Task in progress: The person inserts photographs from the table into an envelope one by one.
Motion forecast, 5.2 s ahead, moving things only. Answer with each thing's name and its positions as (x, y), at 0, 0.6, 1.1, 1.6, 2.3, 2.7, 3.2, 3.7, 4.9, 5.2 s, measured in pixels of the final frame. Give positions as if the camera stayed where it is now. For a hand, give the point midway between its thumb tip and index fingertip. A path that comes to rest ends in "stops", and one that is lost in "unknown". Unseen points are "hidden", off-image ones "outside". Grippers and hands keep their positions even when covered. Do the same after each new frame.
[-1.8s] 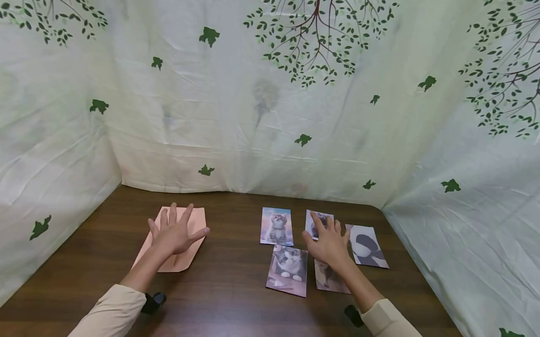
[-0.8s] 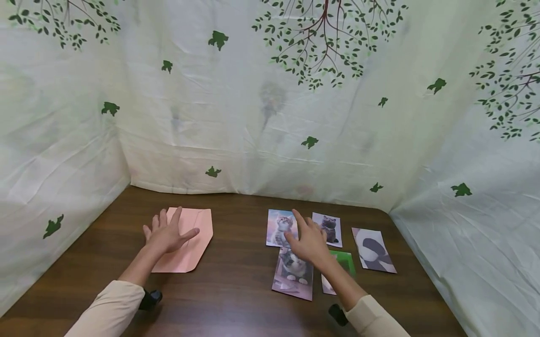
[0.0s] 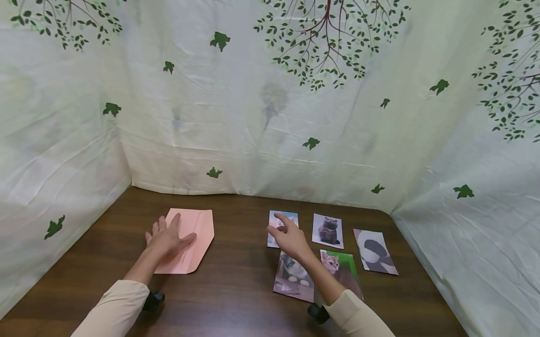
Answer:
pink envelope: (186, 242) (186, 242) (186, 242) (187, 241) (189, 240) (194, 240) (208, 241) (222, 240) (233, 239) (233, 239)
left hand: (178, 225) (178, 228) (178, 229) (180, 231) (181, 233) (187, 229) (202, 228) (218, 227) (229, 226) (228, 225)
right hand: (262, 220) (252, 225) (248, 227) (249, 226) (259, 224) (266, 224) (281, 221) (304, 215) (370, 218) (381, 224)

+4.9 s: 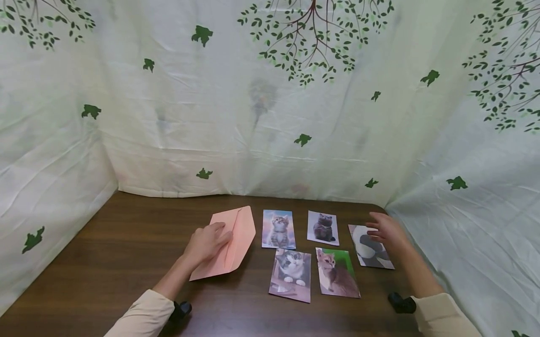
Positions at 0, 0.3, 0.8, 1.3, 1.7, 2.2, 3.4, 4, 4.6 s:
right hand: (364, 214) (375, 220) (385, 235) (390, 242) (390, 243) (386, 245) (378, 248) (375, 245) (372, 243)

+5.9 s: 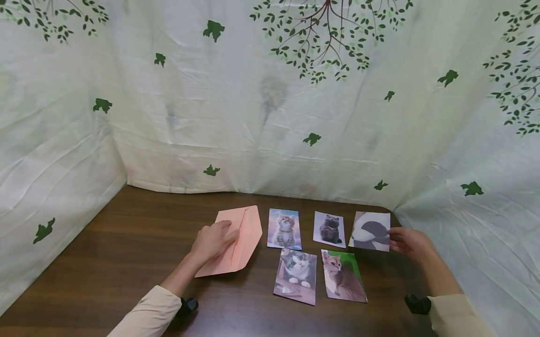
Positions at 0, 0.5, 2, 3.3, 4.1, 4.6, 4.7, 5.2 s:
black-and-white panda photo: (370, 231) (349, 218) (288, 214) (252, 230) (245, 232) (244, 232) stops
right hand: (380, 231) (356, 217) (295, 207) (259, 220) (248, 222) (245, 223) (245, 224) (241, 227)

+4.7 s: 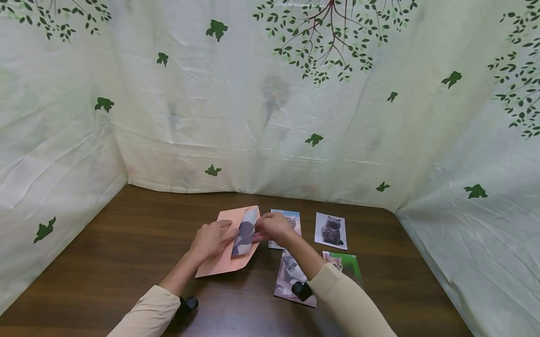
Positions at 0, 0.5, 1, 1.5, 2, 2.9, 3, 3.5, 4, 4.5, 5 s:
right hand: (246, 224) (242, 228) (237, 232) (235, 234) (235, 233) (260, 217) (266, 215) (290, 213) (312, 216) (335, 228) (347, 240)

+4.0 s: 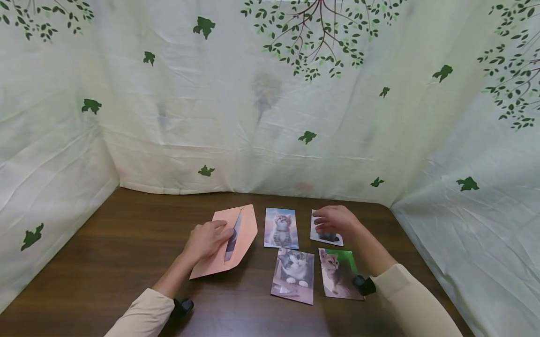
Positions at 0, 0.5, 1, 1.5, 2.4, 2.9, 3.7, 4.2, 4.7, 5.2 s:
right hand: (307, 214) (330, 225) (342, 237) (346, 245) (344, 253) stops

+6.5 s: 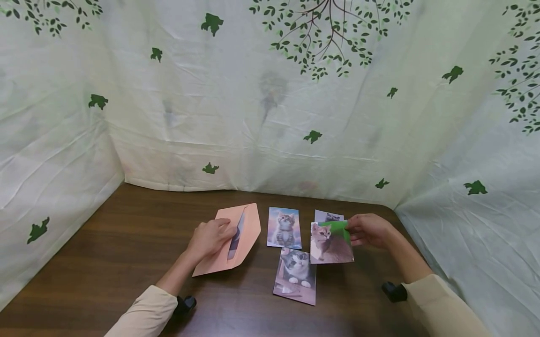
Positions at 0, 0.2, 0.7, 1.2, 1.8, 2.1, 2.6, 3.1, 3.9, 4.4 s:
ginger cat photo with green background: (331, 242) (324, 237) (306, 228) (287, 223) (269, 228) (263, 232) (252, 234) (247, 232) (243, 233) (239, 236)
right hand: (337, 226) (331, 221) (314, 213) (296, 208) (278, 210) (271, 213) (262, 217) (255, 214) (243, 218) (237, 220)

